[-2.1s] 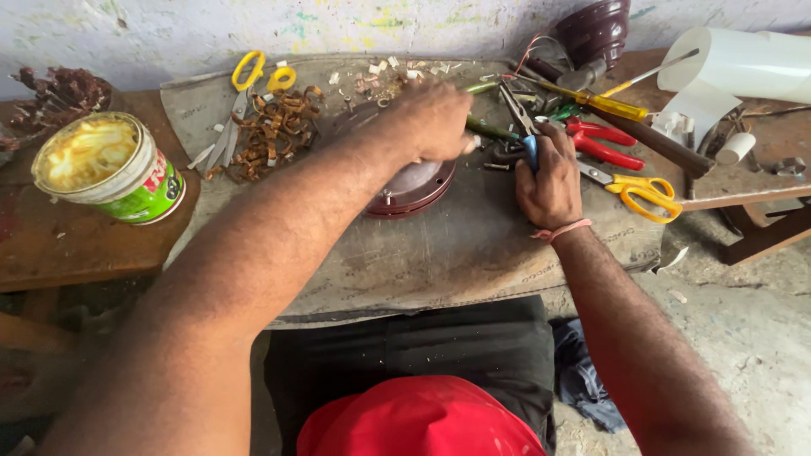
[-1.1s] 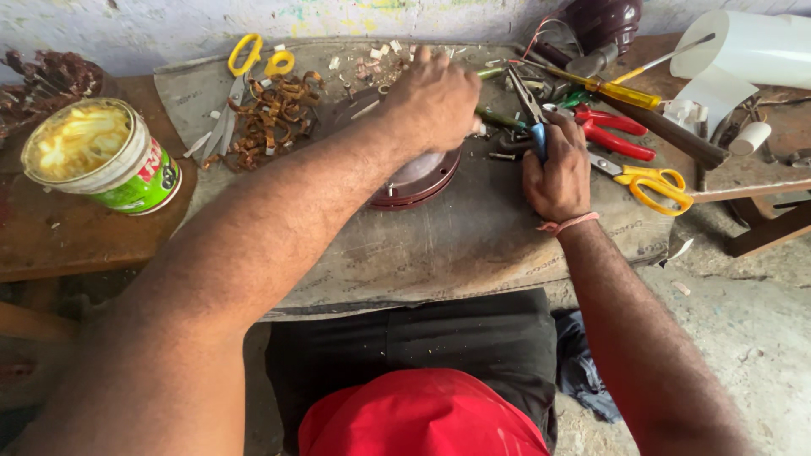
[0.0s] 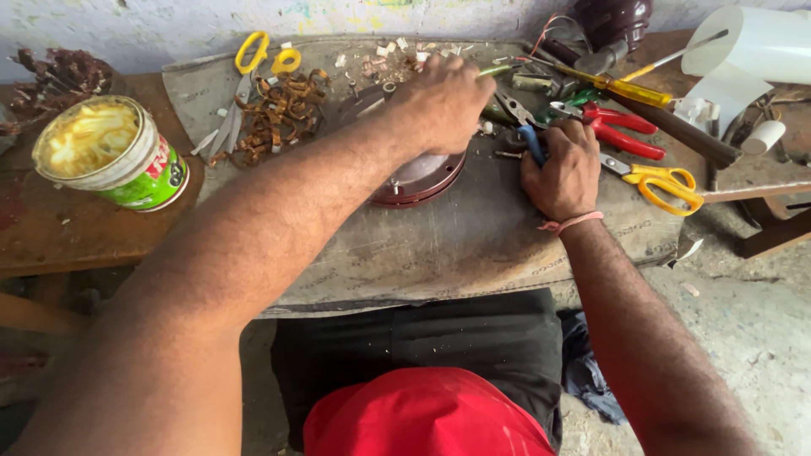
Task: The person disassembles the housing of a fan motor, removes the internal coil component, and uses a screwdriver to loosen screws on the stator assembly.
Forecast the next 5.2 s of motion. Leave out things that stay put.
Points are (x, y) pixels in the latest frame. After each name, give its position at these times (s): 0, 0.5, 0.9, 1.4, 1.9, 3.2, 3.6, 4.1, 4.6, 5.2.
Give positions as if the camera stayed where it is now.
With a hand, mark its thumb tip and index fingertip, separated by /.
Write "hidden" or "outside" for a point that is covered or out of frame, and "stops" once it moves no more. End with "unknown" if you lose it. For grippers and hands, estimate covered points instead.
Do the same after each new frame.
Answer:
left hand: (459, 121)/(479, 83) (453, 133)/(473, 115) (415, 198)/(380, 197) (415, 183)/(385, 181) (415, 196)/(375, 182) (412, 186)/(391, 179) (415, 191)/(380, 175) (416, 189)/(385, 170) (417, 185)/(386, 164) (417, 193)/(382, 184)

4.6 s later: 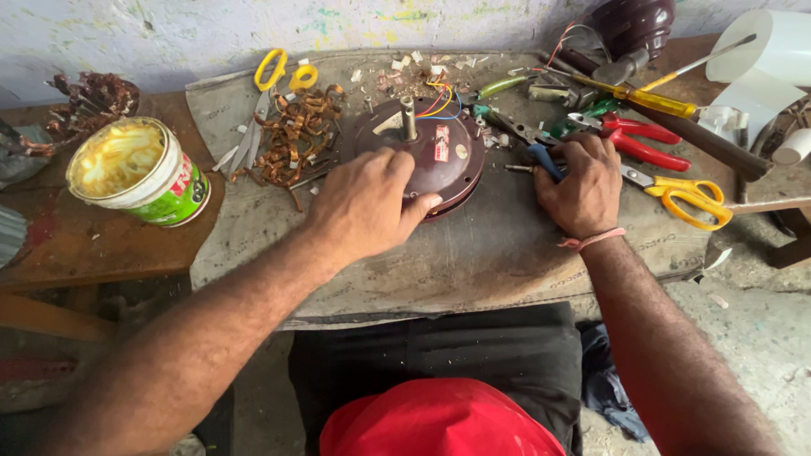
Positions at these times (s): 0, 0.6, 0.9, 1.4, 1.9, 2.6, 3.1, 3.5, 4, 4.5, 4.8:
maroon fan motor housing with copper-coil stator: (412, 147) (412, 147) (412, 147) (412, 147) (419, 155) (311, 176) (317, 230) (411, 216) (434, 195) (408, 139) (409, 134)
round maroon motor cover plate: hidden hidden hidden hidden hidden (418, 167) (453, 149) (539, 114) (546, 100) stops
blue-handled pliers: (533, 144) (533, 145) (532, 145) (534, 145) (535, 146) (558, 161) stops
left hand: (430, 199)/(398, 178) (429, 207)/(394, 197) (409, 208)/(428, 193) (401, 209)/(422, 207) (426, 40)/(427, 72) (93, 39)/(180, 101) (111, 132)/(181, 157) (305, 95)/(336, 129) (356, 79)/(389, 112) (328, 130)/(342, 123) (372, 128)/(356, 98)
right hand: (540, 169)/(554, 155) (541, 168)/(553, 155) (541, 165)/(553, 153) (540, 167)/(553, 154) (539, 168)/(553, 155) (499, 203)/(514, 176) (504, 199)/(489, 179) (570, 157)/(566, 154) (493, 161)/(457, 128) (470, 60)/(444, 83) (478, 66)/(458, 93)

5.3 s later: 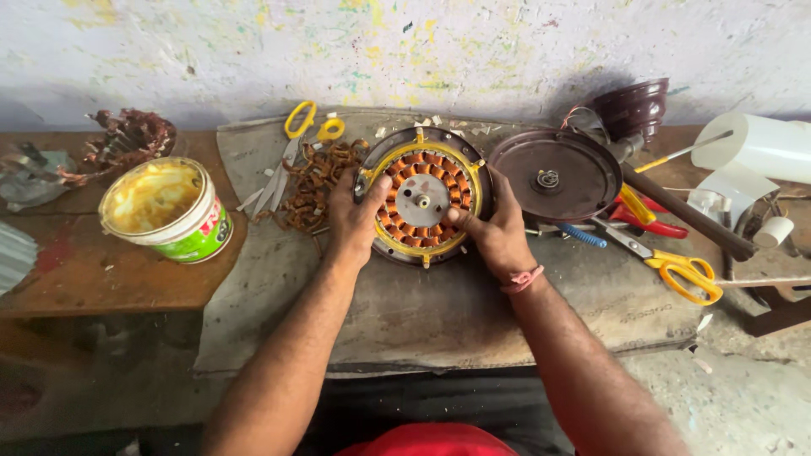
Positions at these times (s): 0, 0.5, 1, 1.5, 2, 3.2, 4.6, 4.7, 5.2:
maroon fan motor housing with copper-coil stator: (423, 195) (423, 200) (436, 207) (431, 207) (427, 202) (423, 189) stops
yellow-handled screwdriver: (636, 204) (636, 204) (636, 204) (636, 204) (636, 204) (623, 194) (553, 260) stops
left hand: (384, 180)/(380, 168) (386, 188)/(379, 171) (404, 218)/(386, 176) (437, 172)/(415, 154) (422, 158)/(401, 158) (440, 125)/(433, 125) stops
right hand: (449, 213)/(475, 166) (452, 220)/(480, 169) (508, 201)/(490, 174) (516, 214)/(481, 188) (502, 219)/(470, 198) (619, 195)/(617, 177) (573, 285)/(569, 251) stops

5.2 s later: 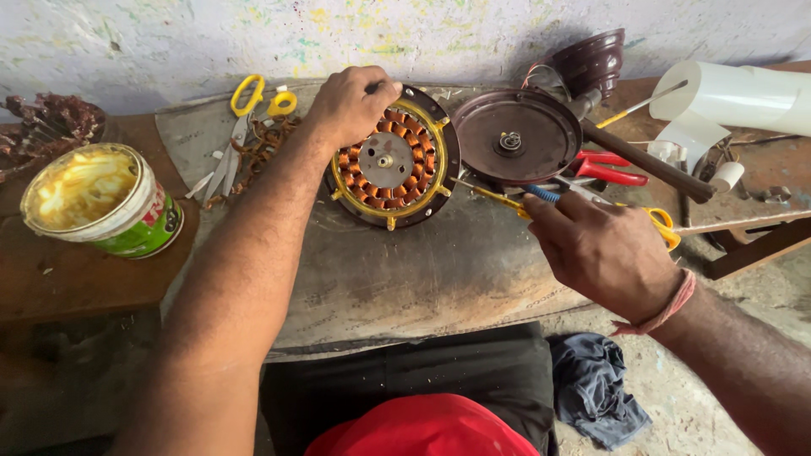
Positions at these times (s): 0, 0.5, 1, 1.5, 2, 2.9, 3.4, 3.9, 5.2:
maroon fan motor housing with copper-coil stator: (389, 157) (384, 159) (398, 158) (399, 155) (388, 159) (399, 153) (407, 154) (393, 152) (389, 155)
yellow-handled screwdriver: (514, 205) (518, 202) (511, 231) (496, 238) (495, 235) (497, 235) (501, 259) (505, 240) (500, 243)
left hand: (397, 87)/(391, 92) (388, 89)/(381, 102) (344, 107)/(347, 125) (343, 115)/(352, 111) (317, 111)/(337, 111) (328, 123)/(331, 116) (367, 112)/(339, 105) (369, 85)/(365, 93) (367, 90)/(373, 93)
right hand: (535, 233)/(527, 200) (538, 228)/(535, 196) (541, 258)/(533, 228) (518, 264)/(509, 237) (518, 260)/(509, 236) (519, 257)/(509, 228) (519, 284)/(514, 257) (522, 260)/(511, 236) (519, 266)/(507, 243)

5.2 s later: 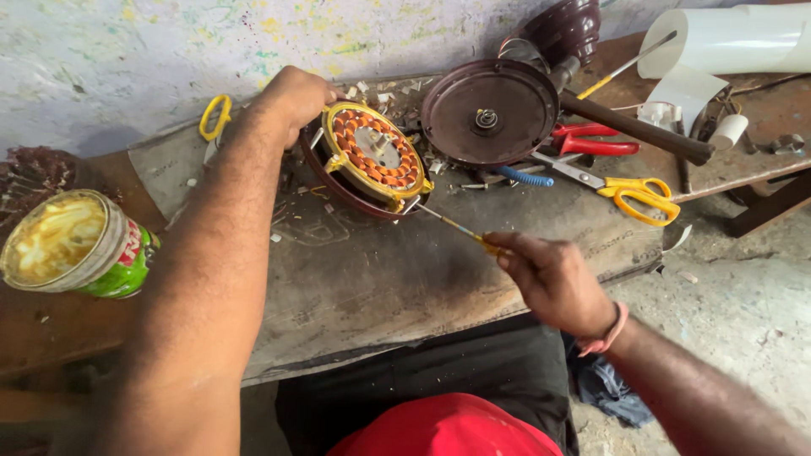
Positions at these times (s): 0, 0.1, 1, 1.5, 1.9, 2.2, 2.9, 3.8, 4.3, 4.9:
maroon fan motor housing with copper-coil stator: (367, 157) (368, 156) (374, 155) (374, 151) (372, 152) (374, 157) (371, 150) (375, 146) (363, 136) (348, 146)
yellow-handled screwdriver: (479, 238) (480, 245) (473, 262) (460, 268) (464, 272) (455, 272) (448, 243) (511, 239) (606, 122) (580, 146)
left hand: (335, 94)/(342, 96) (335, 92)/(341, 95) (315, 108)/(324, 98) (313, 107)/(320, 93) (304, 141)/(299, 120) (311, 132)/(298, 115) (303, 117)/(301, 97) (304, 116)/(305, 90) (307, 89)/(324, 65) (287, 152)/(271, 145)
right hand: (503, 259)/(490, 236) (502, 268)/(491, 244) (492, 285)/(484, 258) (480, 294)/(477, 270) (487, 301)/(482, 272) (479, 302)/(470, 271) (475, 268)/(465, 241) (523, 276)/(528, 250) (619, 163)/(610, 148) (436, 151)/(433, 125)

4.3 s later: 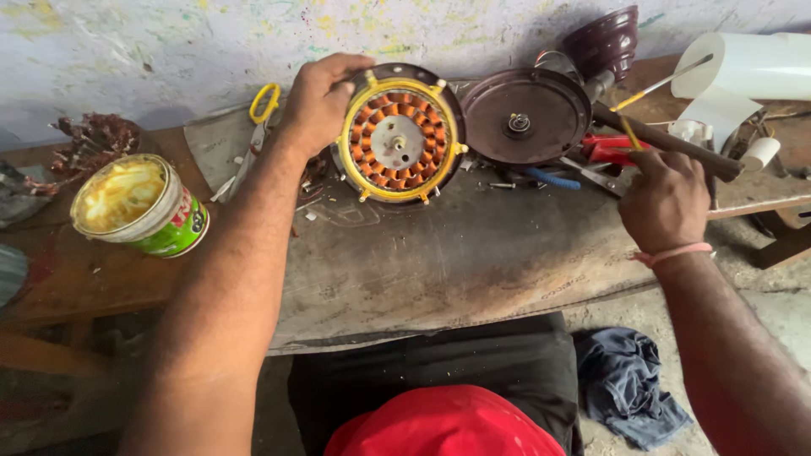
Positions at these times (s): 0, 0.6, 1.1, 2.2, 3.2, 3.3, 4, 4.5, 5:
maroon fan motor housing with copper-coil stator: (398, 136) (384, 143) (385, 146) (384, 142) (393, 157) (391, 156) (394, 149) (393, 149) (379, 144)
yellow-handled screwdriver: (632, 137) (606, 156) (606, 156) (599, 122) outside outside outside (454, 6) (599, 72)
left hand: (351, 88)/(368, 66) (328, 143)/(314, 136) (346, 158)/(321, 150) (341, 99)/(333, 70) (353, 107)/(367, 97) (351, 107)/(367, 97) (352, 101)/(366, 91) (351, 104)/(362, 86) (335, 98)/(342, 84)
right hand: (642, 179)/(634, 164) (469, 151)/(467, 128) (433, 133)/(443, 123) (592, 142)/(613, 120) outside outside outside outside (626, 89)/(630, 100)

